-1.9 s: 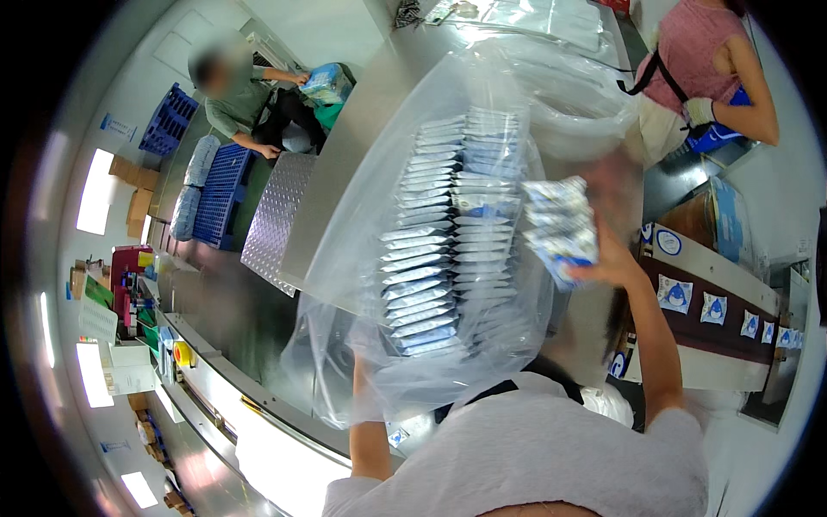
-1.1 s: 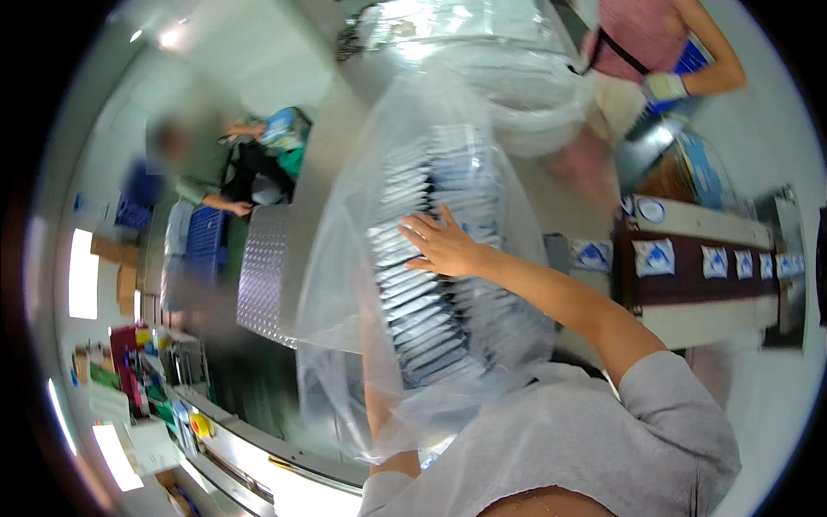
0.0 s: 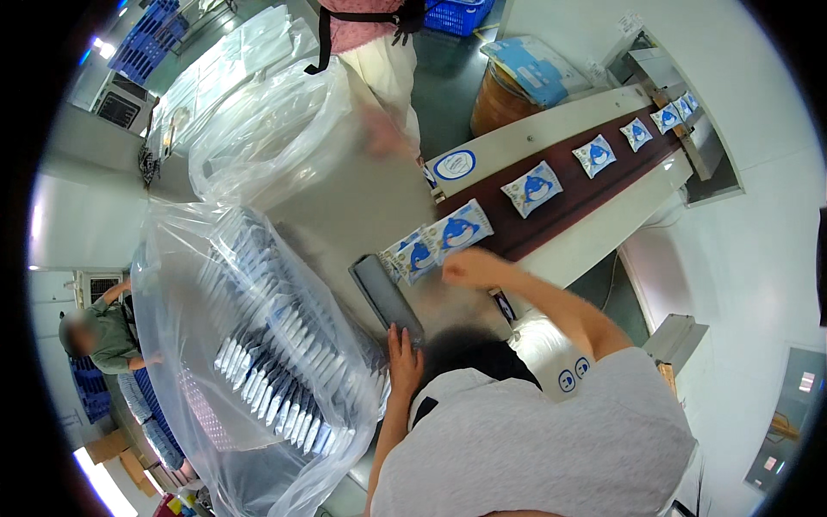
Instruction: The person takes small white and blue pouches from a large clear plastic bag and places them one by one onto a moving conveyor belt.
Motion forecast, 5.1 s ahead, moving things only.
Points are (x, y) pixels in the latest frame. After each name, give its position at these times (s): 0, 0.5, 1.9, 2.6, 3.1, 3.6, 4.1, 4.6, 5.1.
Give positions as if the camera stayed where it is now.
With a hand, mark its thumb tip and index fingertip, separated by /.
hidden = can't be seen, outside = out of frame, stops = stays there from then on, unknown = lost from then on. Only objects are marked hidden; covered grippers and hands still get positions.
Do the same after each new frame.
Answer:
large clear plastic bag of pouches: (258, 349) (258, 349) (258, 349) (231, 396) (256, 355) stops
stack of white and blue pouches: (636, 133) (561, 181) (204, 399) (168, 392) hidden hidden hidden hidden hidden
stack of white and blue pouches: hidden hidden hidden hidden (597, 157) (597, 157) (597, 157) (517, 196) (415, 279)
left hand: (419, 350)/(407, 329) (424, 356)/(407, 331) (208, 437)/(152, 402) (145, 454)/(135, 434) (398, 426)/(397, 416) (420, 345)/(397, 323) (419, 355)/(397, 328) (421, 356)/(398, 330) (427, 283)/(431, 278)
right hand: (452, 276)/(455, 271) (569, 180)/(560, 166) (321, 329)/(286, 271) (232, 336)/(213, 308) (470, 326)/(478, 320) (464, 330)/(468, 323) (546, 160)/(537, 153) (528, 197)/(517, 183) (444, 288)/(425, 257)

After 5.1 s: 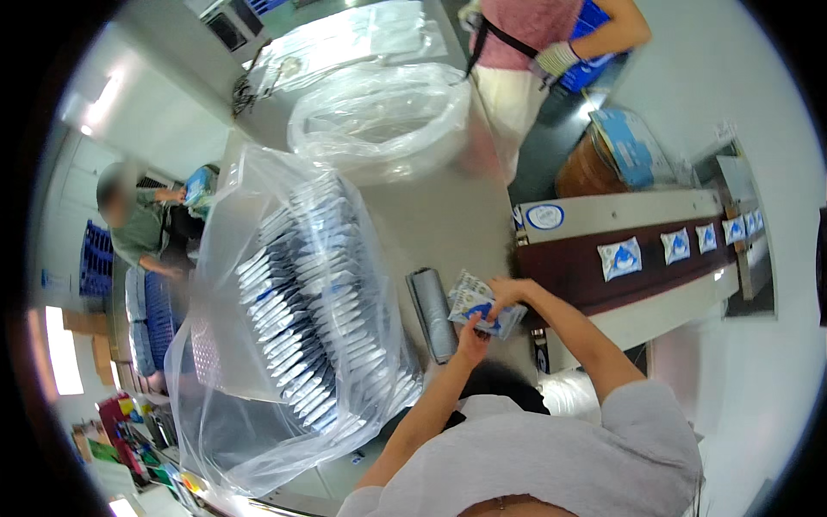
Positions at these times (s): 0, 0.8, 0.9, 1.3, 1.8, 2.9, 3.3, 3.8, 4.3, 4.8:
large clear plastic bag of pouches: (297, 317) (285, 324) (268, 317) (243, 310) (315, 287) (325, 312) (318, 304) (311, 308) (307, 318) (300, 324)
stack of white and blue pouches: (483, 306) (216, 293) (208, 258) (258, 236) hidden hidden hidden hidden hidden hidden
stack of white and blue pouches: hidden hidden hidden hidden hidden (637, 257) (577, 266) (487, 318) (460, 295) (362, 362)
left hand: (481, 314)/(485, 310) (197, 237)/(188, 218) (178, 206)/(173, 207) (179, 199)/(180, 192) (349, 409)/(318, 368) (259, 408)/(223, 392) (260, 431)/(256, 422) (404, 414)/(407, 406) (395, 413)/(361, 399) (409, 427)/(410, 427)
right hand: (497, 323)/(487, 289) (283, 271)/(265, 229) (276, 244)/(250, 206) (296, 231)/(272, 212) (287, 219)/(300, 200) (593, 268)/(589, 248) (584, 273)/(576, 251) (499, 332)/(491, 294) (475, 304)/(463, 274) (403, 355)/(378, 338)

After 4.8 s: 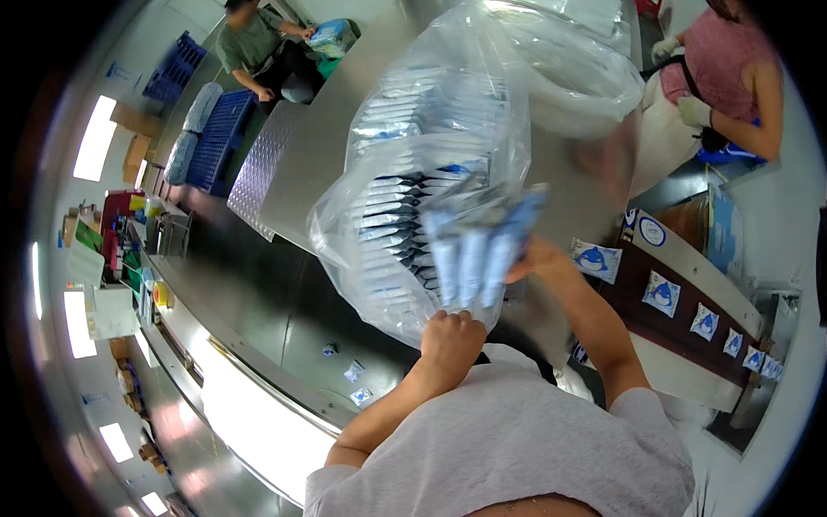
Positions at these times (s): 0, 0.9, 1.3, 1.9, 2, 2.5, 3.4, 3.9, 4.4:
large clear plastic bag of pouches: (420, 181) (434, 186) (429, 187) (436, 188) (455, 190) (455, 190) (414, 195) (410, 206) (421, 194)
stack of white and blue pouches: hidden hidden (726, 328) (688, 315) (683, 305) (605, 260) (573, 207) (412, 243) hidden
left hand: (466, 337)/(466, 338) (469, 284)/(461, 248) (442, 283)/(441, 265) (366, 253)/(379, 240) (507, 291)/(512, 282) (551, 261)/(560, 268) (327, 217)/(281, 165) (333, 252)/(292, 204) (460, 339)/(468, 299)
right hand: (505, 264)/(483, 237) (435, 316)/(423, 276) (556, 295)/(557, 290) (678, 321)/(683, 306) (671, 310)/(675, 297) (570, 282)/(569, 254) (548, 237)/(547, 197) (426, 266)/(416, 212) (484, 238)/(488, 215)

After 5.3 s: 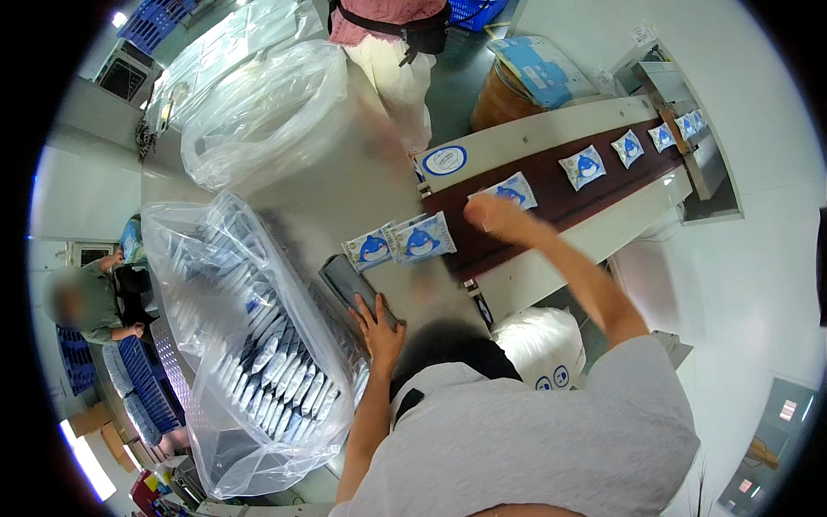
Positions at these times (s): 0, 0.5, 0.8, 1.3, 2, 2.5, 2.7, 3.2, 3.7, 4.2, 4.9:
large clear plastic bag of pouches: (252, 336) (252, 336) (252, 336) (252, 336) (239, 361) (235, 345) (235, 345) (251, 327) (249, 320) stops
stack of white and blue pouches: (583, 167) (511, 189) (401, 241) (346, 251) (261, 248) (232, 335) hidden hidden hidden hidden hidden
stack of white and blue pouches: hidden hidden hidden hidden hidden hidden hidden hidden (591, 179) (541, 190) (370, 249)
left hand: (399, 324)/(379, 295) (416, 314)/(401, 299) (406, 274)/(416, 272) (373, 265)/(374, 258) (183, 376)/(152, 353) (194, 355)/(173, 346) (235, 329)/(220, 312) (248, 309)/(233, 297) (251, 314)/(238, 295) (350, 336)/(340, 300) (374, 269)/(383, 266)
right hand: (479, 217)/(476, 212) (523, 195)/(515, 179) (416, 243)/(412, 220) (378, 260)/(371, 234) (309, 242)/(296, 214) (272, 320)/(226, 298) (251, 275)/(244, 263) (252, 257)/(257, 230) (329, 308)/(324, 295) (542, 196)/(534, 176) (398, 269)/(380, 244)

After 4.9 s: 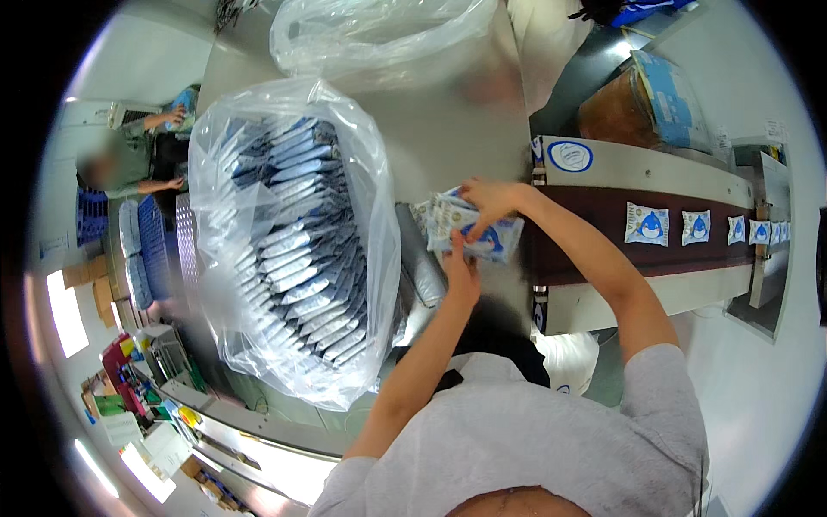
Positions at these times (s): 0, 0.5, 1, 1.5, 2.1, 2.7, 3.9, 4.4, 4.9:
large clear plastic bag of pouches: (295, 243) (295, 243) (295, 243) (295, 243) (245, 265) (287, 243) stops
stack of white and blue pouches: (473, 226) (429, 288) hidden (211, 326) hidden hidden hidden hidden hidden
stack of white and blue pouches: hidden hidden hidden hidden hidden (493, 217) (478, 272) (458, 212) (312, 204)
left hand: (449, 232)/(456, 229) (422, 242)/(429, 218) (295, 330)/(323, 262) (220, 239)/(202, 210) (225, 242)/(203, 206) (286, 187)/(278, 166) (296, 199)/(278, 174) (433, 307)/(433, 269) (458, 288)/(442, 254)
right hand: (475, 242)/(462, 206) (463, 210)/(461, 186) (343, 288)/(337, 206) (354, 194)/(344, 170) (271, 239)/(258, 188) (474, 298)/(481, 291) (490, 279)/(485, 247) (468, 229)/(466, 188) (337, 228)/(315, 156)

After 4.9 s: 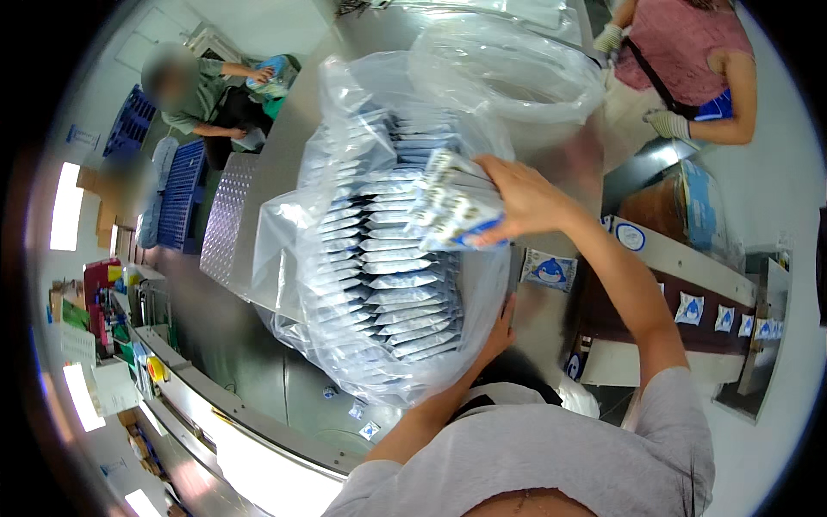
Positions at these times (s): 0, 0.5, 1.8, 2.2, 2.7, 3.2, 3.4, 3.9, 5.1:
large clear plastic bag of pouches: (388, 239) (388, 239) (388, 239) (388, 239) (388, 239) (388, 239) (402, 224) (396, 189) (376, 226)
stack of white and blue pouches: (456, 203) (417, 138) hidden hidden hidden hidden hidden hidden hidden
stack of white and blue pouches: hidden hidden (667, 304) (560, 275) (531, 336) (524, 269) (404, 162) (403, 112) hidden
left hand: (511, 328)/(509, 293) (517, 335)/(526, 298) (497, 332)/(511, 296) (500, 334)/(513, 297) (504, 327)/(514, 307) (410, 89)/(429, 37) (358, 43)/(369, 35) (393, 13)/(386, 14) (518, 343)/(525, 316)
right hand: (484, 230)/(482, 164) (412, 166)/(398, 121) (674, 306)/(676, 288) (575, 283)/(570, 261) (536, 347)/(546, 317) (537, 304)/(524, 266) (447, 199)/(429, 167) (427, 116)/(414, 85) (514, 364)/(516, 357)

